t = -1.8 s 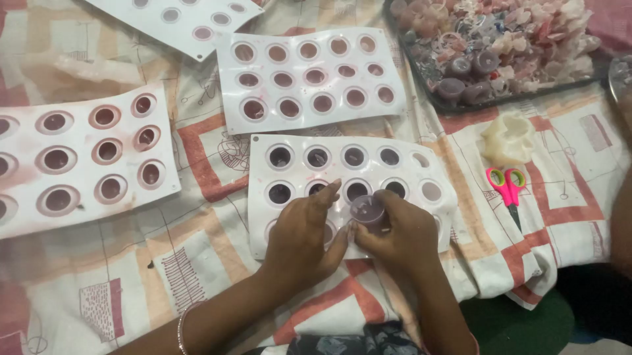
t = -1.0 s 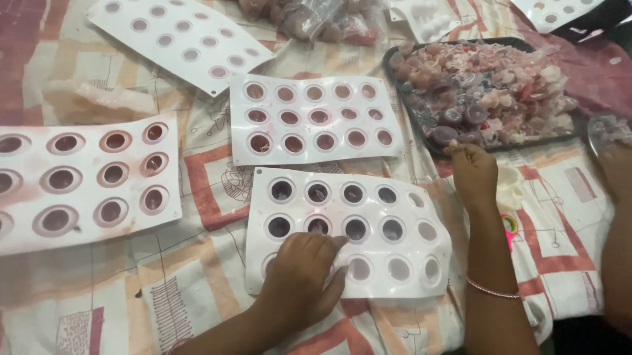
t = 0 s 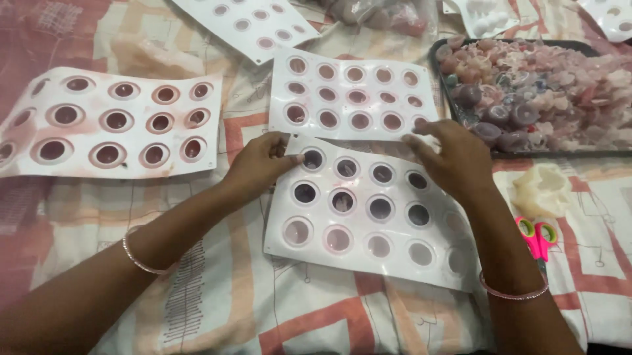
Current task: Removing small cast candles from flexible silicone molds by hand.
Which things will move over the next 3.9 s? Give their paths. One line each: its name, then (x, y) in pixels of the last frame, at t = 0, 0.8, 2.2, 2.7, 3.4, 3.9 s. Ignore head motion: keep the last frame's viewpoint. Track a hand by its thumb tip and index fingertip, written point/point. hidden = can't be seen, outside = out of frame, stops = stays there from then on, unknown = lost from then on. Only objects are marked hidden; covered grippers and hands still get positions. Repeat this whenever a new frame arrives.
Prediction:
white silicone mold with dark purple candles: (375, 210) (373, 213) (365, 219) (362, 214) (365, 199) (369, 202)
small round purple candle: (312, 159) hidden (314, 184) (291, 205) (307, 155) (330, 171)
left hand: (300, 152)/(300, 155) (323, 175)/(326, 137) (311, 161)/(315, 168) (315, 165)/(323, 178) (288, 141)/(279, 168) (309, 158)/(293, 167)
right hand: (406, 143)/(417, 134) (336, 187)/(338, 160) (335, 204)/(345, 181) (331, 209)/(334, 205) (311, 193)/(324, 141) (325, 191)/(331, 150)

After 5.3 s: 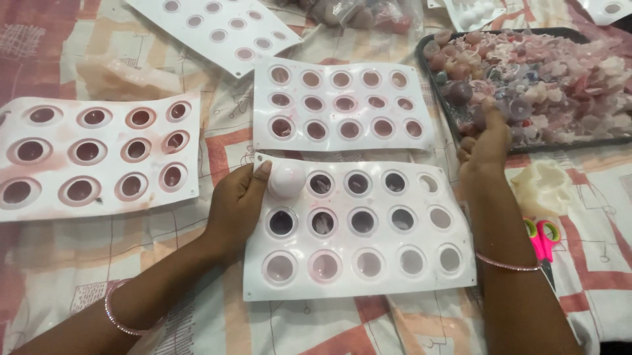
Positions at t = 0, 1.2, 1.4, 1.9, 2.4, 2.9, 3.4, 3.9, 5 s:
white silicone mold with dark purple candles: (361, 223) (363, 219) (365, 218) (366, 216) (368, 216) (369, 215) (376, 224) (375, 229) (373, 247)
small round purple candle: (320, 182) (320, 182) (320, 182) (320, 182) (320, 182) (320, 182) hidden hidden (344, 209)
left hand: (267, 165)/(269, 193) (283, 181)/(270, 157) (285, 179)/(272, 152) (292, 172)/(273, 151) (301, 180)/(279, 153) (286, 174)/(277, 156) (329, 205)/(328, 208) (356, 207)/(373, 171) (338, 192)/(331, 189)
right hand: (494, 100)/(482, 115) (484, 108)/(490, 102) (480, 108)/(487, 103) (464, 111)/(473, 104) (460, 111)/(468, 105) (458, 112)/(464, 107) (403, 138)/(395, 140) (360, 186)/(366, 176) (356, 231)/(363, 203)

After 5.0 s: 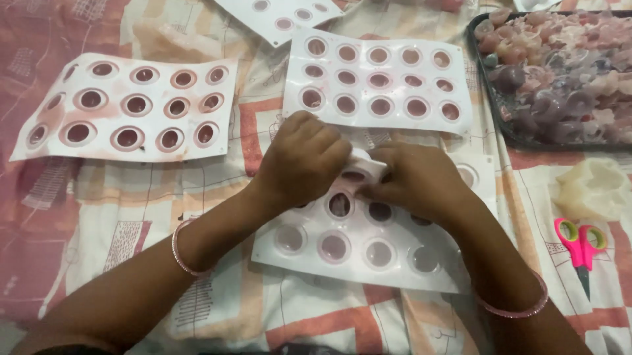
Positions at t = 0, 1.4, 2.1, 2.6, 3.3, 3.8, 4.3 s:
white silicone mold with dark purple candles: (377, 214) (370, 216) (368, 214) (357, 220) (363, 203) (365, 201) (369, 202)
small round purple candle: (354, 176) (342, 171) (344, 174) (338, 173) (343, 152) (345, 145) (355, 97)
left hand: (347, 155)/(340, 151) (336, 146)/(338, 165) (339, 141)/(330, 156) (338, 130)/(326, 157) (317, 107)/(330, 129) (351, 154)/(342, 124) (362, 100)/(359, 96)
right hand: (363, 197)/(374, 171) (360, 190)/(357, 167) (355, 196)/(346, 171) (357, 192)/(349, 159) (357, 173)/(370, 134) (363, 168)/(375, 140) (390, 137)/(395, 109)

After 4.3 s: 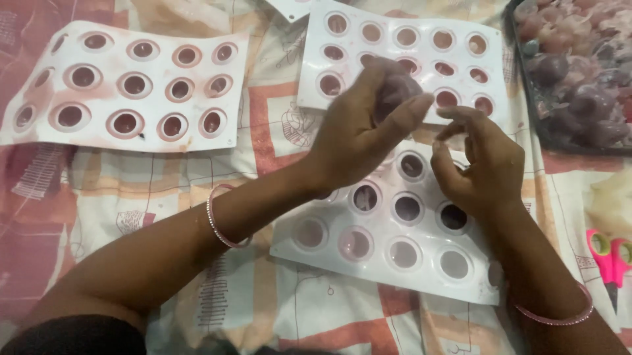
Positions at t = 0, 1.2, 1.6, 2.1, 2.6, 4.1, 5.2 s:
small round purple candle: (397, 97) (438, 157) (430, 157) (468, 138) hidden hidden hidden
left hand: (421, 112)/(409, 101) (438, 120)/(422, 166) (453, 177)/(447, 160) (457, 163)/(449, 162) (441, 125)/(418, 166) (401, 139)/(370, 143) (369, 167)/(377, 151)
right hand: (435, 146)/(444, 113) (411, 176)/(453, 148) (418, 176)/(453, 156) (445, 157)/(484, 137) outside (475, 126)/(482, 120) (475, 125)/(484, 120)

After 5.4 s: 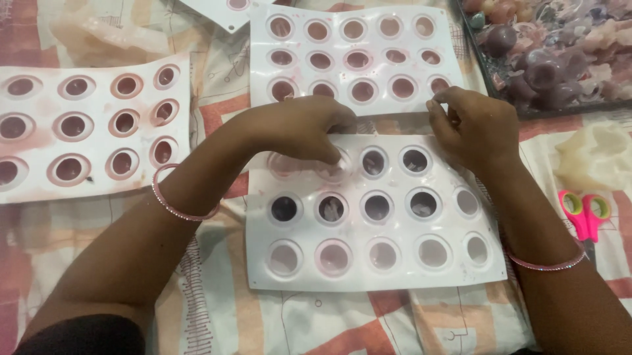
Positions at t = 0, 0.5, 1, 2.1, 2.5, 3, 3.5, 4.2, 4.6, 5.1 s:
white silicone mold with dark purple candles: (376, 208) (376, 208) (376, 205) (373, 208) (369, 208) (373, 210) (380, 230) (379, 220) (364, 200) (354, 209)
small round purple candle: (373, 162) (373, 162) (373, 162) (373, 162) (373, 162) (373, 162) (394, 193) (399, 170) (388, 146) (379, 160)
left hand: (331, 162)/(344, 135) (329, 162)/(339, 139) (331, 154)/(345, 133) (337, 183)/(357, 134) (341, 187)/(363, 133) (345, 191)/(349, 151) (370, 185)/(397, 161) (408, 146)/(391, 146) (399, 105)/(366, 124) (393, 119)/(383, 135)
right hand: (431, 105)/(437, 98) (431, 106)/(437, 100) (429, 106)/(437, 104) (369, 181)/(360, 162) (435, 108)/(443, 101) (528, 58)/(519, 54) (400, 218)/(391, 166) (401, 207)/(386, 175) (392, 186)/(395, 141) (386, 193)/(385, 167)

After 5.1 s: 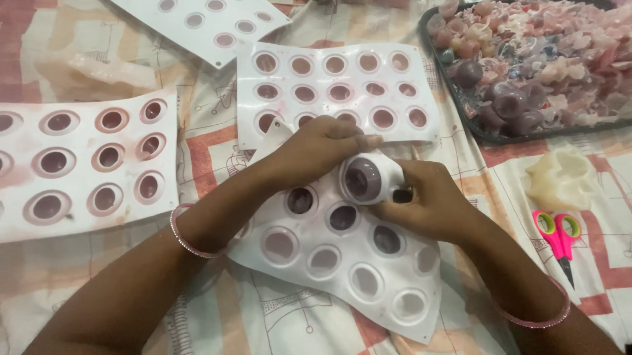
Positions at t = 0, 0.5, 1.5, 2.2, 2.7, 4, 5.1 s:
white silicone mold with dark purple candles: (341, 225) (331, 232) (338, 230) (339, 236) (345, 224) (378, 220) (382, 228)
small round purple candle: (362, 178) (354, 184) (362, 173) (352, 173) (354, 169) (368, 173) (370, 180)
left hand: (374, 141)/(365, 156) (373, 148)/(357, 173) (376, 140)/(367, 156) (379, 147)/(370, 170) (366, 207)/(337, 166) (376, 197)/(374, 156) (378, 202)/(366, 149)
right hand: (370, 208)/(367, 185) (361, 219)/(359, 188) (364, 205)/(358, 173) (367, 213)/(355, 177) (377, 203)/(373, 150) (420, 144)/(427, 154) (356, 210)/(387, 166)

